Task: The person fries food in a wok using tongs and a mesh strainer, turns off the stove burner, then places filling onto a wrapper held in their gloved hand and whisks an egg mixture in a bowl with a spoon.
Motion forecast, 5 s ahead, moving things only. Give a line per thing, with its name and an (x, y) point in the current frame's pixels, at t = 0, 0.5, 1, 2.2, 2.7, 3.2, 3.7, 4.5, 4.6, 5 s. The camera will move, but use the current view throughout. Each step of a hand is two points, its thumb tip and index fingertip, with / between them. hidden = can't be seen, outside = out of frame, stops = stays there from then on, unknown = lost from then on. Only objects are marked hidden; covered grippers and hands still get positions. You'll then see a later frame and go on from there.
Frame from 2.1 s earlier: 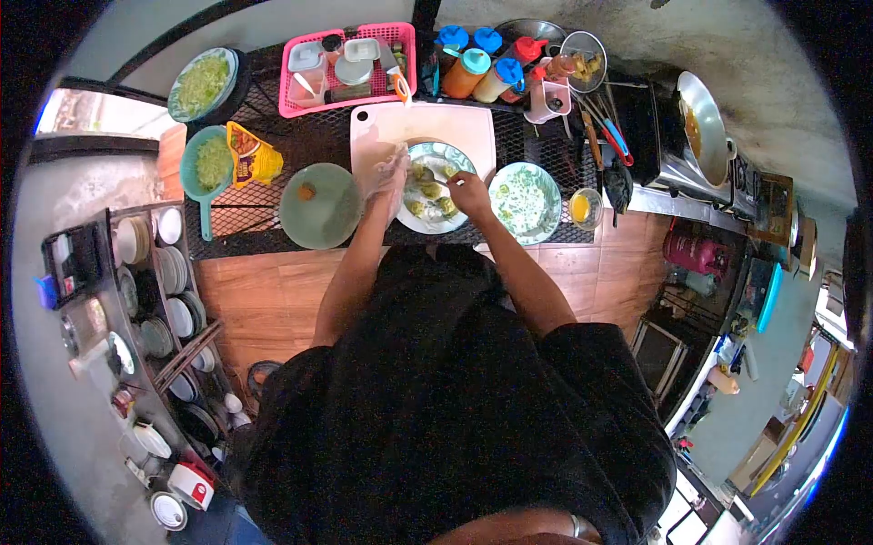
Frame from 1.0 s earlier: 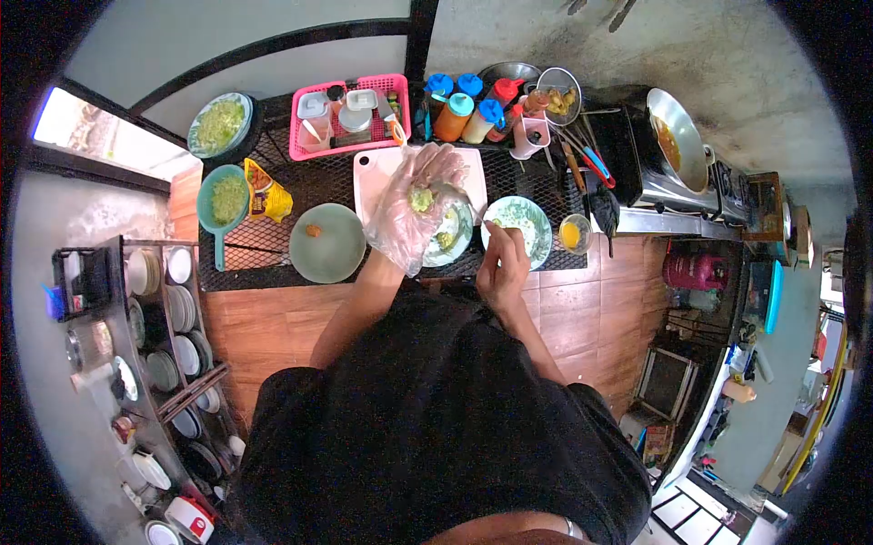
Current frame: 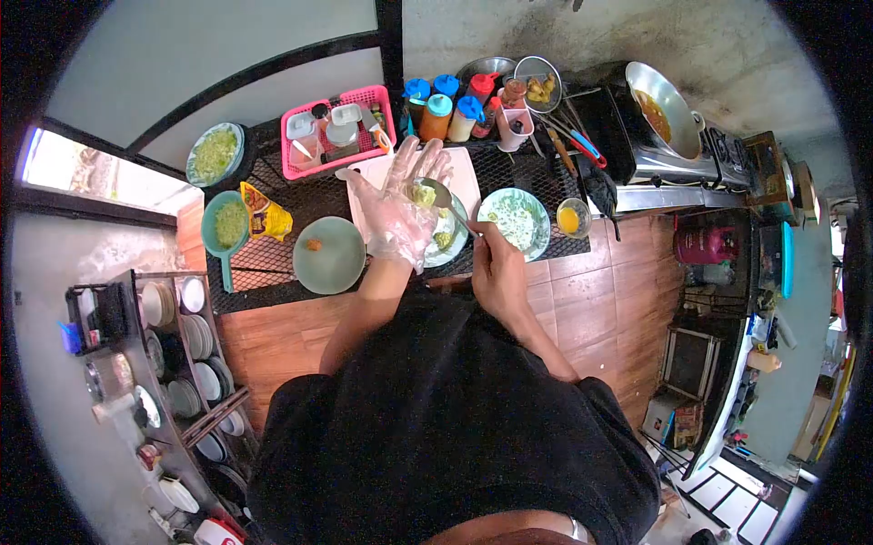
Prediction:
metal spoon: (452, 208) (466, 192) (469, 183) (500, 194) (593, 184) (628, 202) (640, 190) (618, 216) (621, 209) (638, 198)
yellow-green ball of filling: (424, 196) (446, 177) (442, 178) (476, 189) (560, 189) (604, 205) (607, 202) (612, 204) (615, 198) (628, 195)
left hand: (344, 168)/(420, 139) (349, 170)/(436, 143) (344, 158)/(445, 125) (408, 151)/(483, 133) (506, 152)/(562, 135) (564, 173)/(600, 152) (566, 181)/(600, 147) (583, 185)/(596, 145) (580, 186)/(597, 145) (580, 188)/(615, 146)
right hand: (483, 240)/(475, 224) (494, 233)/(487, 218) (504, 235)/(496, 212) (527, 240)/(525, 212) (621, 216)/(617, 203) (655, 220)/(652, 209) (659, 216)/(654, 204) (637, 233)/(629, 225) (640, 229)/(633, 220) (654, 225)/(651, 208)

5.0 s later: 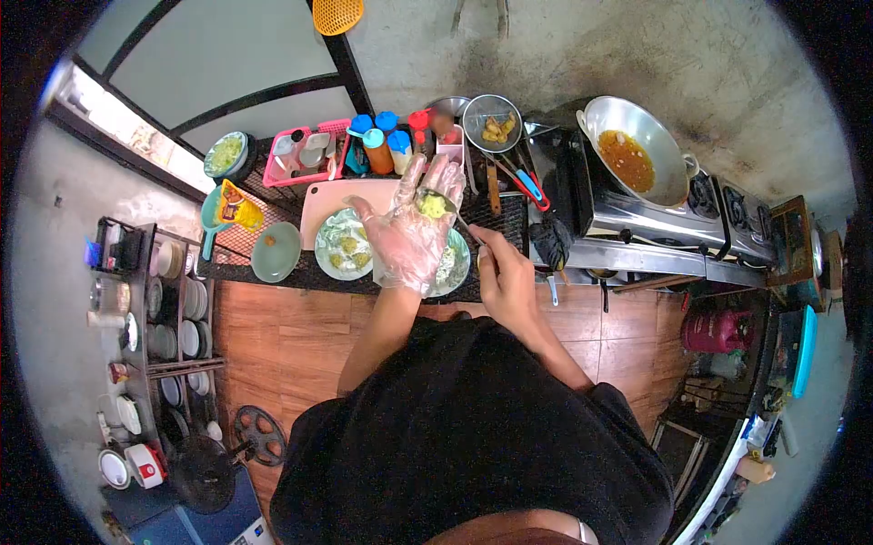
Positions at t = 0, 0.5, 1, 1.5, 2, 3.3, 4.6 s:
metal spoon: (456, 214) (456, 211) (446, 223) (463, 210) (466, 220) (479, 220) (479, 193)
yellow-green ball of filling: (432, 207) (430, 210) (429, 218) (434, 218) (437, 229) (457, 209) (444, 209)
right hand: (489, 250)/(480, 228) (485, 260)/(477, 233) (480, 257)/(470, 237) (506, 244)/(495, 227) (517, 241)/(501, 226) (513, 243)/(499, 230) (517, 234)/(506, 214)

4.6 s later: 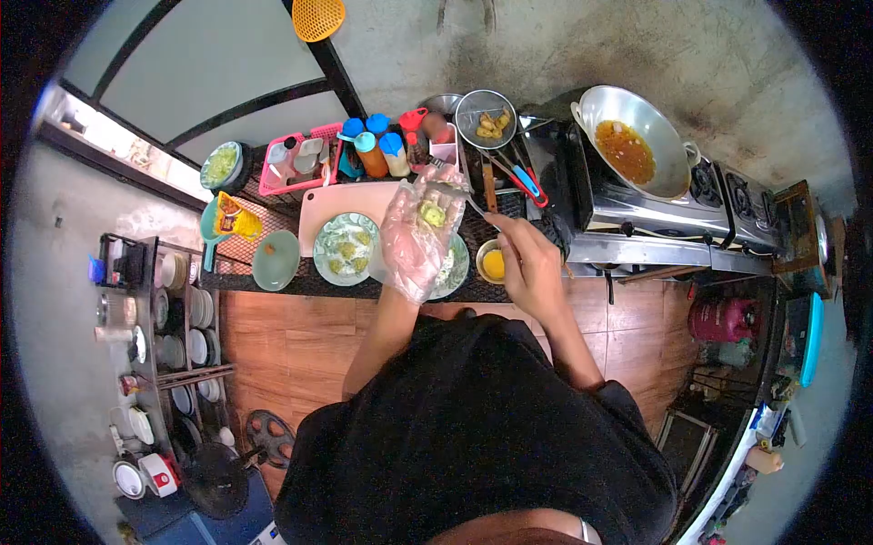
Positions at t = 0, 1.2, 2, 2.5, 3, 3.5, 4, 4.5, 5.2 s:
metal spoon: (465, 199) (465, 217) (455, 236) (469, 223) (463, 218) (477, 209) (447, 211) (412, 247) (503, 268)
yellow-green ball of filling: (432, 215) (438, 221) (433, 217) (454, 203) (440, 215) (445, 218) (416, 208) (404, 227) (501, 260)
left hand: (404, 191)/(431, 169) (413, 186)/(449, 180) (400, 185)/(433, 175) (359, 212)/(436, 176) (400, 192)/(443, 170) (435, 194)/(453, 168) (404, 183)/(427, 165) (390, 185)/(421, 187) (383, 206)/(409, 209)
right hand: (506, 239)/(494, 220) (507, 230)/(492, 220) (480, 258)/(472, 240) (485, 252)/(478, 237) (494, 250)/(486, 234) (504, 251)/(501, 234) (472, 245)/(468, 229) (426, 262)/(423, 258) (507, 289)/(511, 284)

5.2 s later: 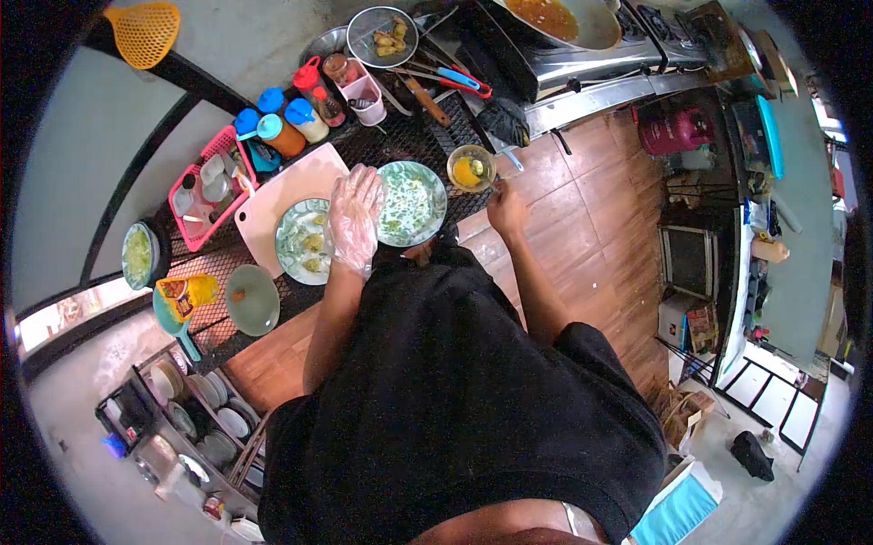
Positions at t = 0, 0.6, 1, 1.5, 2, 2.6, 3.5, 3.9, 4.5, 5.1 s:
right hand: (496, 192)/(497, 185) (501, 187)/(498, 179) (498, 182)/(496, 177) (503, 179)/(502, 177) (502, 183)/(501, 180) (499, 175)/(499, 173) (504, 173)/(505, 172) (497, 179)/(497, 176) stops

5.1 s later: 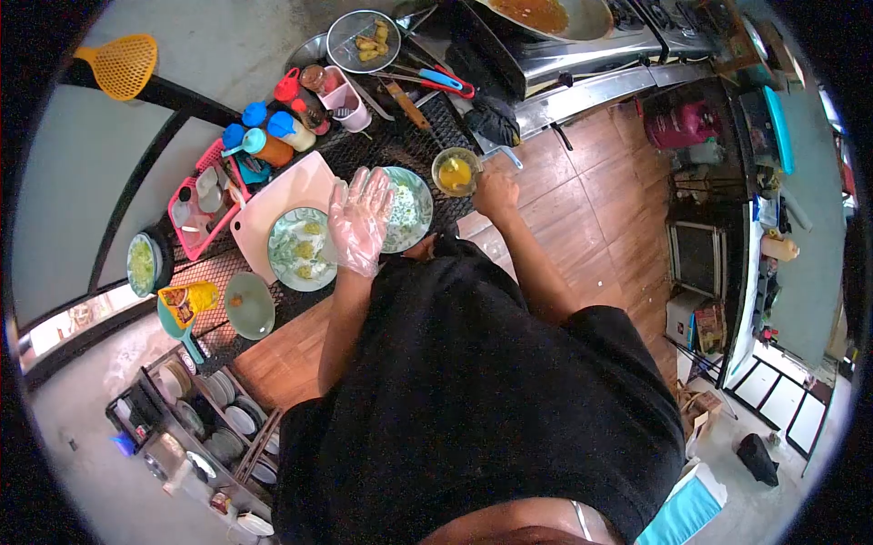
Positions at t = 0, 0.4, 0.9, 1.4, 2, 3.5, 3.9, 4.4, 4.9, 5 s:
right hand: (481, 187)/(483, 182) (478, 182)/(483, 179) (477, 185)/(479, 180) (477, 183)/(482, 181) (479, 178)/(485, 177) (481, 177)/(485, 174) (481, 175)/(485, 176) (482, 180)/(479, 179) (491, 177)/(485, 161) (491, 178)/(487, 165)

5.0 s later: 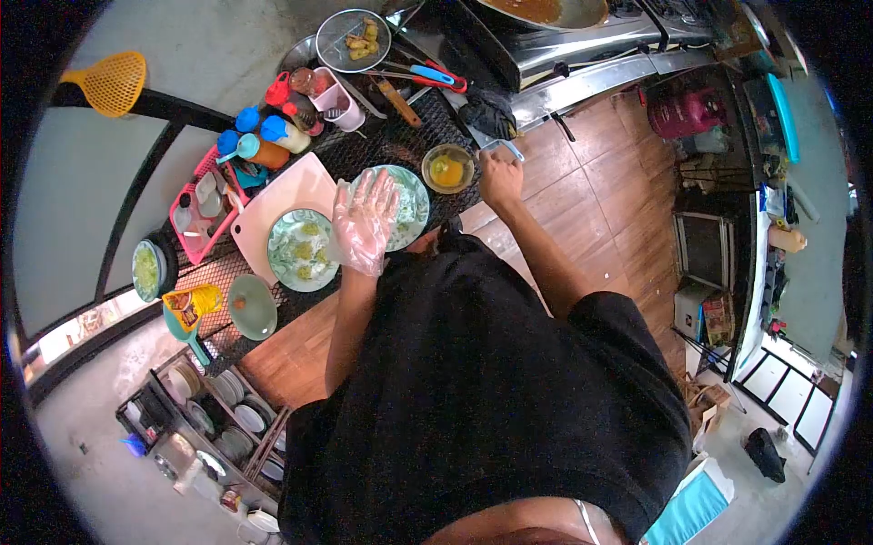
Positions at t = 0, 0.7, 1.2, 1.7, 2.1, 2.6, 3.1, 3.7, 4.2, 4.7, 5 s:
right hand: (487, 173)/(482, 160) (477, 181)/(474, 173) (480, 177)/(478, 165) (470, 178)/(464, 163) (471, 177)/(466, 164) (471, 169)/(464, 160) (480, 162)/(473, 155) (485, 166)/(484, 163) (476, 187)/(482, 187) (469, 186)/(478, 179) (467, 184)/(477, 178)

